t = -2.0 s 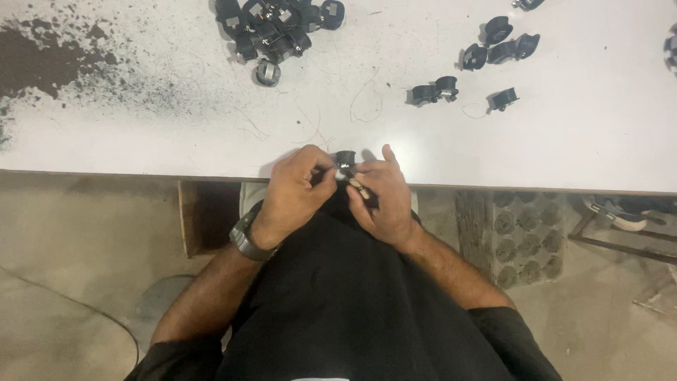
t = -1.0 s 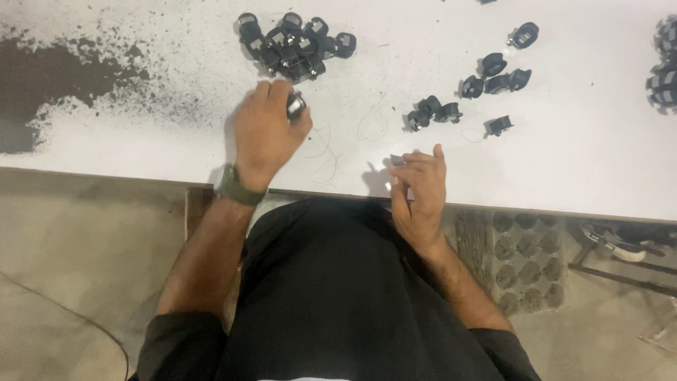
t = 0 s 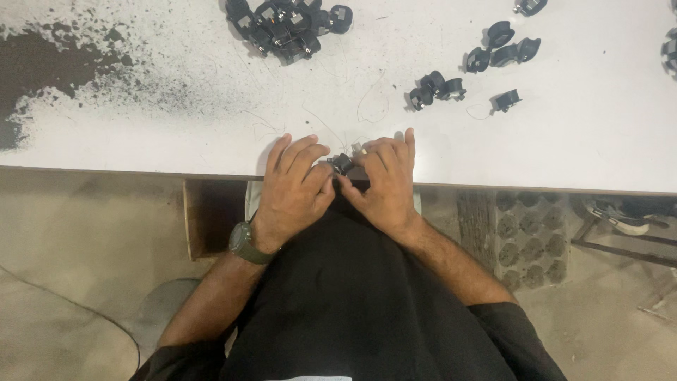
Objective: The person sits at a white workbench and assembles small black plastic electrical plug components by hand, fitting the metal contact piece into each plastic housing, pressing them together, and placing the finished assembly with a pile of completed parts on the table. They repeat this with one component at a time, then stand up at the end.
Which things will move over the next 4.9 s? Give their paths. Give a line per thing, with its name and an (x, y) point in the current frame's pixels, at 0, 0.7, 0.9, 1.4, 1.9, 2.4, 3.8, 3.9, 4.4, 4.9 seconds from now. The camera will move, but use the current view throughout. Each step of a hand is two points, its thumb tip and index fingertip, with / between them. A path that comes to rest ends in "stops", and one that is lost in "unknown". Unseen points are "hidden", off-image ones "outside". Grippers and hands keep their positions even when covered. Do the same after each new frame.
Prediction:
small blade tool with pale handle: (359, 149) (356, 184) (355, 186) (353, 191) (350, 190) (351, 190) (349, 145) (348, 145) (344, 151) (344, 152)
left hand: (330, 178)/(329, 169) (329, 173)/(330, 165) (331, 169)/(333, 164) (325, 170)/(325, 165) (323, 179)/(322, 174) (322, 177)/(322, 173) (314, 170)/(314, 166) (316, 171)/(316, 168) (314, 163)/(313, 157) (318, 168)/(315, 165)
right hand: (342, 177)/(354, 159) (350, 184)/(352, 175) (348, 184)/(351, 175) (342, 186)/(347, 182) (341, 186)/(346, 180) (341, 187)/(345, 181) (333, 177)/(340, 154) (332, 177)/(340, 153) (333, 186)/(337, 160) (333, 186)/(338, 161)

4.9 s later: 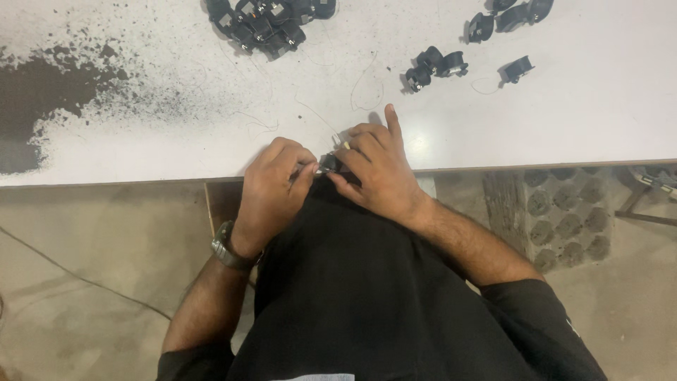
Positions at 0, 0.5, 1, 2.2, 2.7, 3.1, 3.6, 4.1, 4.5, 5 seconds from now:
small blade tool with pale handle: (344, 143) (347, 140) (348, 140) (489, 114) (445, 3) (425, 29) (376, 118) (375, 131) (385, 133) (370, 177)
black plastic plug component: (330, 163) (331, 159) (334, 161) (449, 87) hidden hidden hidden hidden hidden hidden
black plastic plug component: (325, 6) (325, 6) (325, 6) (325, 6) (325, 6) outside (359, 151) (358, 153) stops
left hand: (315, 163)/(311, 160) (318, 170)/(316, 164) (319, 162)/(316, 158) (366, 89)/(364, 82) (281, 203)/(280, 173) outside/(314, 3) (350, 162)/(358, 140) (348, 175)/(345, 165) (351, 181)/(332, 161) (343, 169)/(342, 162)
right hand: (335, 179)/(338, 153) (333, 175)/(342, 152) (340, 177)/(344, 152) (474, 115)/(490, 109) (442, 5)/outside (424, 39)/(438, 18) (364, 165)/(367, 130) (360, 170)/(365, 144) (369, 163)/(370, 143) (364, 175)/(367, 167)

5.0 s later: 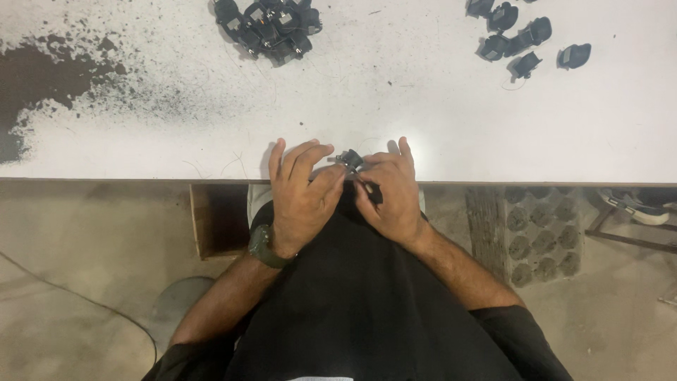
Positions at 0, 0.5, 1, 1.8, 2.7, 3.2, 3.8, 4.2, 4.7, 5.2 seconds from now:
small blade tool with pale handle: (366, 186) (363, 187) (356, 186) hidden (371, 169) (373, 150) (365, 150) (366, 148) (370, 146) (368, 187)
black plastic plug component: (350, 162) (351, 162) (347, 164) (349, 160) (361, 186) (356, 169) (352, 167) (352, 166) stops
left hand: (340, 178)/(339, 170) (345, 174)/(344, 171) (337, 176)/(337, 172) (330, 172)/(332, 165) (363, 182)/(362, 180) (326, 157)/(333, 163) (343, 166)/(341, 160) (334, 174)/(333, 166) (334, 171)/(331, 166) (344, 171)/(338, 171)
right hand: (360, 184)/(363, 176) (356, 184)/(361, 181) (355, 190)/(359, 191) (360, 179)/(356, 177) (359, 196)/(363, 178) (358, 183)/(364, 164) (348, 179)/(358, 164) (349, 177)/(361, 163) (355, 177)/(363, 158) (360, 183)/(367, 176)

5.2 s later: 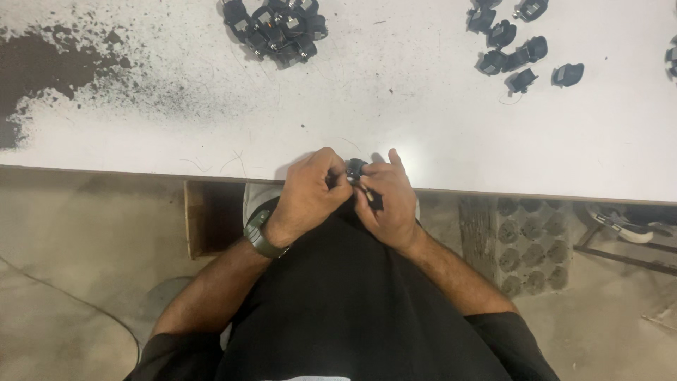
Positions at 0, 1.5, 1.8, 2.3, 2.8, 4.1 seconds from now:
small blade tool with pale handle: (365, 192) (366, 143) (367, 148) (368, 151) (360, 189) (354, 184)
black plastic plug component: (355, 169) (443, 89) stops
left hand: (342, 175)/(336, 174) (339, 163)/(340, 154) (324, 185)/(322, 175) (339, 173)/(337, 165) (333, 174)/(334, 166) (333, 174)/(334, 173)
right hand: (357, 188)/(364, 180) (347, 175)/(355, 152) (346, 177)/(360, 158) (346, 178)/(362, 162) (356, 188)/(359, 179) (352, 187)/(354, 186)

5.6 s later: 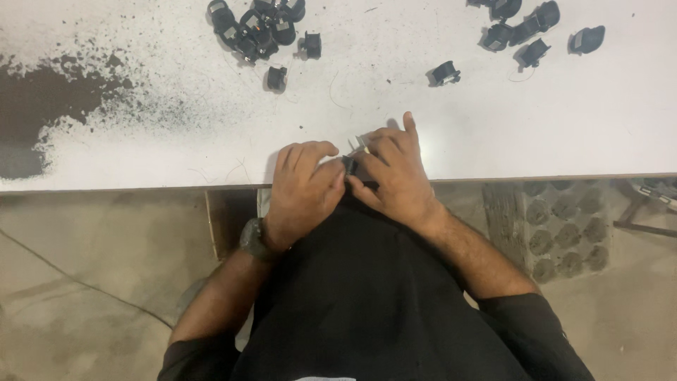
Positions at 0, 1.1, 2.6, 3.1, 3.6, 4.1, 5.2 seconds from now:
small blade tool with pale handle: (362, 143) (370, 196) (372, 148) (367, 188) (364, 192) (356, 187) (363, 145)
black plastic plug component: (349, 165) (350, 171) (422, 96) stops
black plastic plug component: (276, 78) (276, 78) (349, 166) (345, 167) stops
left hand: (338, 175)/(337, 166) (339, 177)/(332, 179) (343, 178)/(343, 171) (336, 178)/(335, 174) (344, 179)/(340, 179) (336, 176)/(335, 175) (327, 173)/(326, 168)
right hand: (354, 182)/(355, 158) (363, 190)/(362, 182) (354, 181)/(364, 160) (361, 187)/(359, 177) (356, 187)/(355, 180) (355, 188)/(355, 187) (351, 181)/(353, 160)

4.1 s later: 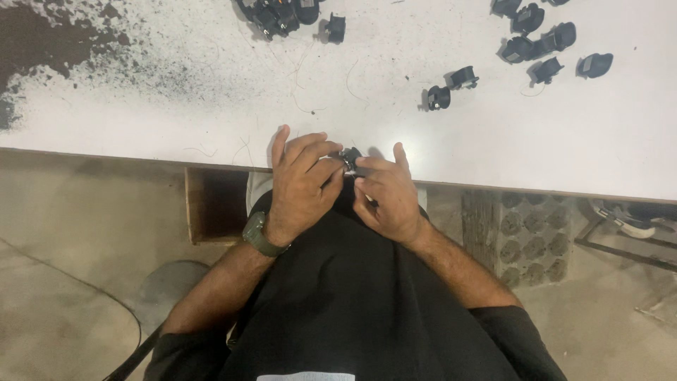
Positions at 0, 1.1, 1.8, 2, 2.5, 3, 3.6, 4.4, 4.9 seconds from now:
small blade tool with pale handle: (360, 181) (371, 139) (365, 139) (364, 143) (366, 144) (378, 147) (367, 189) (388, 134) (382, 139)
black plastic plug component: (350, 159) (350, 159) (353, 164) (344, 167) (349, 166) (352, 162) (355, 161) (425, 102) (425, 102)
black plastic plug component: (335, 29) (335, 29) (335, 29) (335, 29) (335, 29) (335, 29) (335, 29) (342, 127) (365, 156)
left hand: (340, 168)/(339, 167) (332, 163)/(333, 159) (338, 170)/(341, 160) (334, 157)/(334, 151) (337, 158)/(331, 157) (340, 164)/(330, 166) (343, 165)/(337, 165) (354, 132)/(347, 121) (346, 173)/(353, 151)
right hand: (357, 182)/(360, 181) (354, 175)/(359, 153) (353, 181)/(359, 161) (352, 184)/(357, 163) (352, 183)/(358, 162) (364, 177)/(365, 158) (357, 182)/(362, 176) (364, 170)/(377, 143) (359, 170)/(372, 151)

